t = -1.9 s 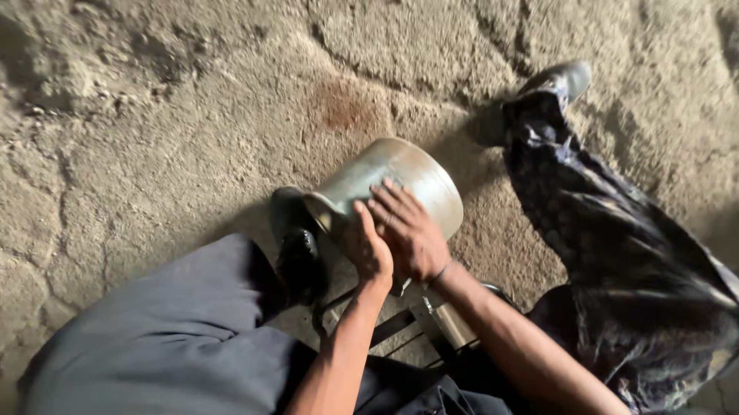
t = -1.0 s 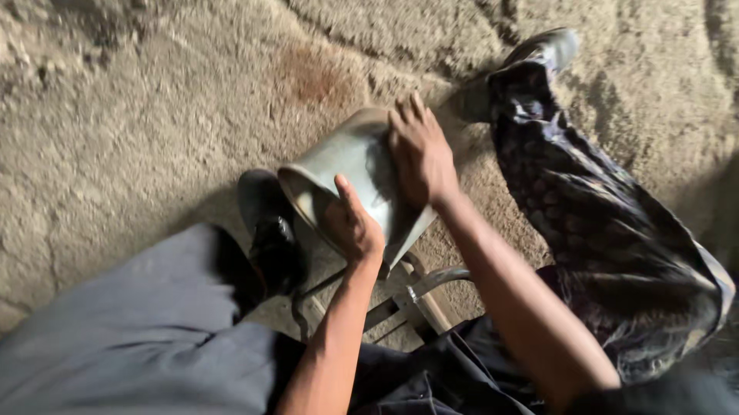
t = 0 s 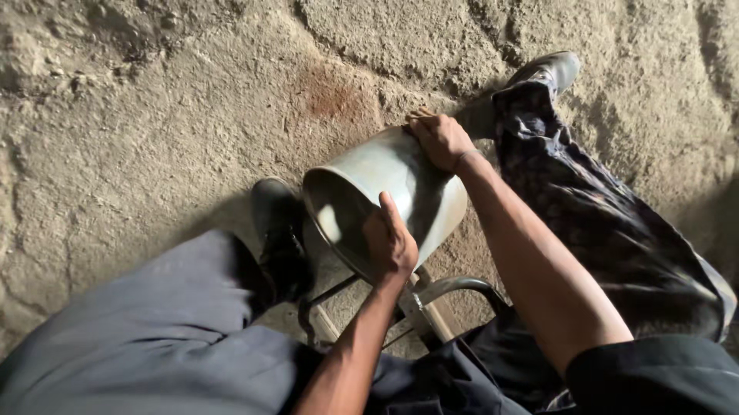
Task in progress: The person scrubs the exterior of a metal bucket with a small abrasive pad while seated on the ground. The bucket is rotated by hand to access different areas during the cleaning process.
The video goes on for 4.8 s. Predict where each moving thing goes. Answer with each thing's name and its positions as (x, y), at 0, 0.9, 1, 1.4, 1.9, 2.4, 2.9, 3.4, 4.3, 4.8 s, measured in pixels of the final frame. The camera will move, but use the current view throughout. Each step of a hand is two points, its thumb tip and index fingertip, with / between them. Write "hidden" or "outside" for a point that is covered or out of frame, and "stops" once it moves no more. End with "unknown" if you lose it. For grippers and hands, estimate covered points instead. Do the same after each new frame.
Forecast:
small abrasive pad: (423, 120) (409, 149) (418, 127) (412, 170) (410, 184) (426, 177) (425, 144) (407, 132) (408, 162) (409, 180)
left hand: (385, 195)/(393, 227) (390, 202)/(402, 218) (392, 194)/(400, 219) (388, 205)/(403, 223) (384, 207)/(399, 224) (389, 201)/(396, 219) (382, 204)/(390, 227) (377, 197)/(379, 202) (386, 200)/(391, 226) (378, 202)/(389, 220)
right hand: (416, 127)/(412, 124) (409, 171)/(401, 145) (413, 127)/(410, 124) (411, 191)/(405, 165) (411, 199)/(407, 170) (423, 192)/(427, 164) (422, 153)/(423, 134) (402, 133)/(399, 112) (417, 165)/(413, 138) (409, 204)/(404, 173)

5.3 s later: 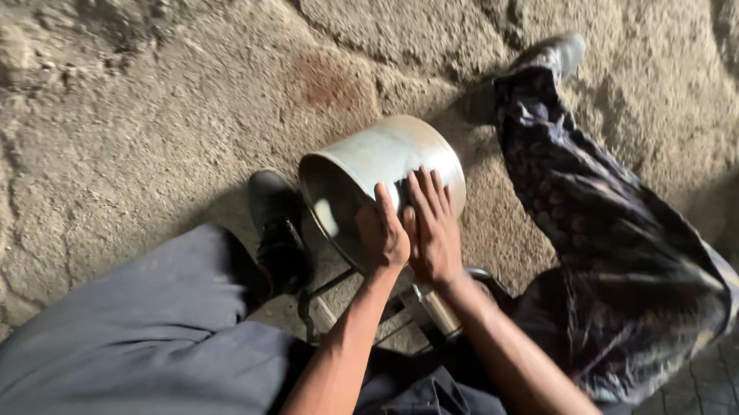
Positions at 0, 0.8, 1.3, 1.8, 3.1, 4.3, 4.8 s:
small abrasive pad: (415, 188) (426, 120) (424, 122) (421, 136) (424, 126) (408, 156) (414, 129)
left hand: (382, 189)/(393, 210) (384, 179)/(389, 208) (380, 179)/(386, 213) (385, 184)/(390, 210) (392, 193)/(383, 185) (388, 187)/(383, 203) (389, 189)/(384, 208)
right hand: (411, 210)/(413, 176) (430, 122)/(427, 103) (422, 131)/(422, 108) (415, 151)/(418, 122) (413, 134)/(416, 106) (402, 187)/(405, 145) (408, 147)/(410, 118)

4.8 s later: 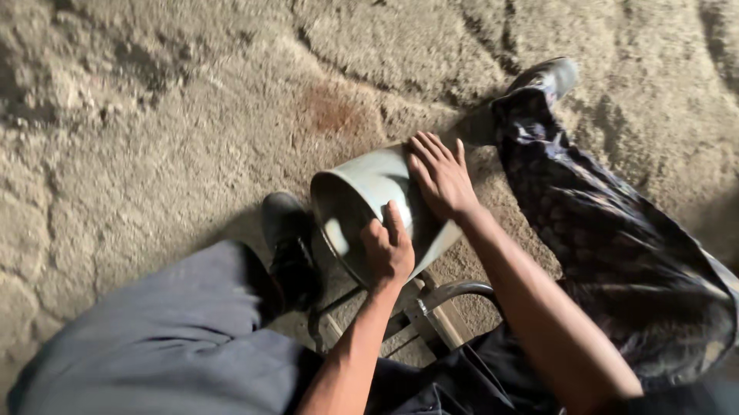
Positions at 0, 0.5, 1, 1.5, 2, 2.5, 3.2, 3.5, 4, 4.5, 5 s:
small abrasive pad: (418, 151) (417, 150) (413, 146) (416, 146) (426, 151) (431, 195) (433, 156) (425, 192) (432, 187) (427, 173) (424, 152)
left hand: (396, 208)/(392, 227) (398, 205)/(393, 221) (396, 203)/(393, 223) (397, 203)/(391, 222) (395, 205)/(390, 228) (400, 211)/(391, 208) (390, 203)/(383, 216) (392, 210)/(380, 202) (385, 222)/(377, 194) (380, 218)/(371, 191) (386, 203)/(390, 223)
right hand: (413, 168)/(413, 141) (405, 166)/(410, 137) (404, 154)/(410, 131) (409, 152)/(412, 129) (412, 175)/(424, 143) (415, 228)/(427, 196) (436, 172)/(430, 145) (430, 221)/(422, 191) (438, 242)/(429, 189) (439, 209)/(431, 169) (435, 170)/(425, 147)

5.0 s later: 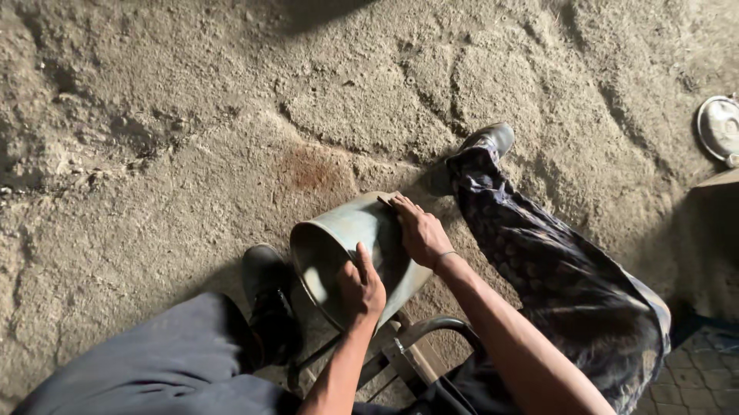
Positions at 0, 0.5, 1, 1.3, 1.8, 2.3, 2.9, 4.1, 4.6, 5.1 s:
small abrasive pad: (393, 204) (392, 196) (392, 201) (384, 252) (382, 254) (389, 249) (382, 250) (388, 202) (389, 211) (382, 240)
left hand: (362, 251)/(367, 270) (366, 264)/(357, 257) (367, 261)/(367, 271) (363, 264)/(365, 279) (362, 262)/(364, 280) (364, 266)/(365, 280) (367, 266)/(366, 276) (367, 255)/(370, 274) (359, 251)/(367, 278) (358, 251)/(366, 277)
right hand: (404, 219)/(394, 199) (407, 215)/(401, 203) (400, 215)/(394, 194) (397, 282)/(389, 255) (395, 285)/(386, 257) (399, 279)/(391, 250) (396, 278)/(388, 250) (398, 224)/(391, 202) (400, 233)/(391, 212) (396, 262)/(384, 240)

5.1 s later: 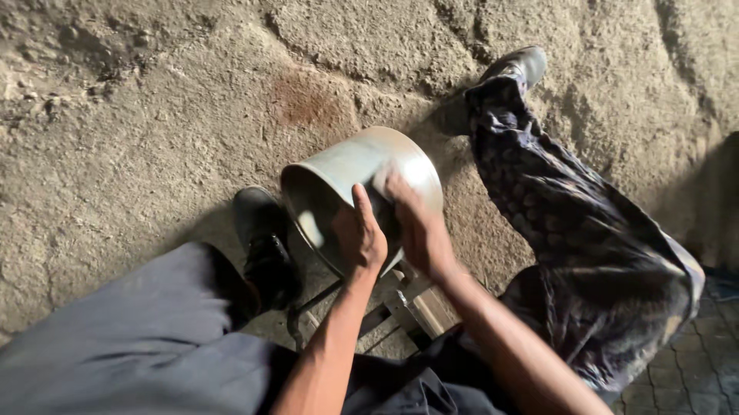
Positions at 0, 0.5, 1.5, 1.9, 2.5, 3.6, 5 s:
small abrasive pad: (387, 183) (388, 190) (388, 188) (390, 156) (386, 174) (388, 186) (385, 116)
left hand: (360, 194)/(367, 221) (365, 198)/(366, 218) (367, 195)/(364, 211) (365, 190)/(364, 210) (362, 194)/(364, 214) (363, 192)/(370, 220) (339, 178)/(346, 212)
right hand: (403, 207)/(389, 183) (406, 217)/(399, 194) (399, 224)/(392, 193) (403, 180)/(395, 155) (404, 193)/(393, 173) (402, 224)/(394, 193) (397, 133)/(389, 112)

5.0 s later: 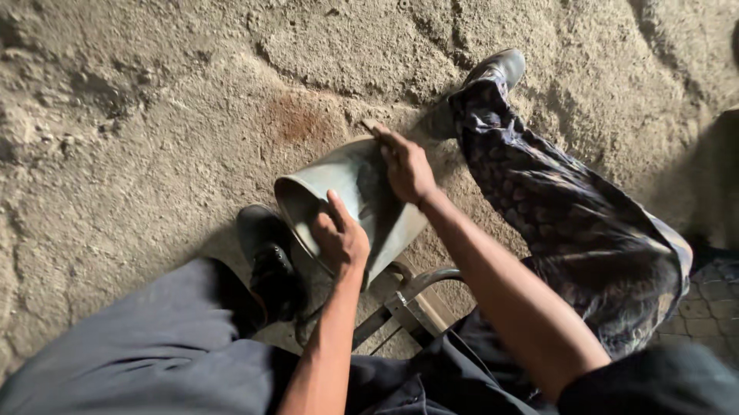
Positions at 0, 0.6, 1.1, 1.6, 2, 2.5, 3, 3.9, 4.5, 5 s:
metal bucket: (351, 212) (349, 208) (349, 206) (351, 204) (350, 206) (350, 205) (352, 204) (351, 204) (353, 199) (352, 196)
small abrasive pad: (373, 129) (373, 150) (386, 143) (380, 132) (379, 135) (384, 149) (372, 173) (395, 172) (368, 189) (371, 190)
left hand: (333, 191)/(344, 223) (329, 189)/(340, 213) (332, 182)/(337, 204) (338, 181)/(345, 208) (329, 181)/(334, 206) (329, 179)/(330, 197) (331, 180)/(335, 202) (327, 180)/(337, 206) (330, 175)/(342, 196) (323, 176)/(337, 196)
right hand: (386, 144)/(376, 125) (385, 174)/(377, 153) (397, 166)/(389, 144) (393, 156)/(386, 132) (393, 156)/(386, 135) (396, 171)/(385, 150) (390, 190)/(378, 172) (409, 194)/(410, 169) (378, 226)/(371, 199) (384, 223)/(378, 196)

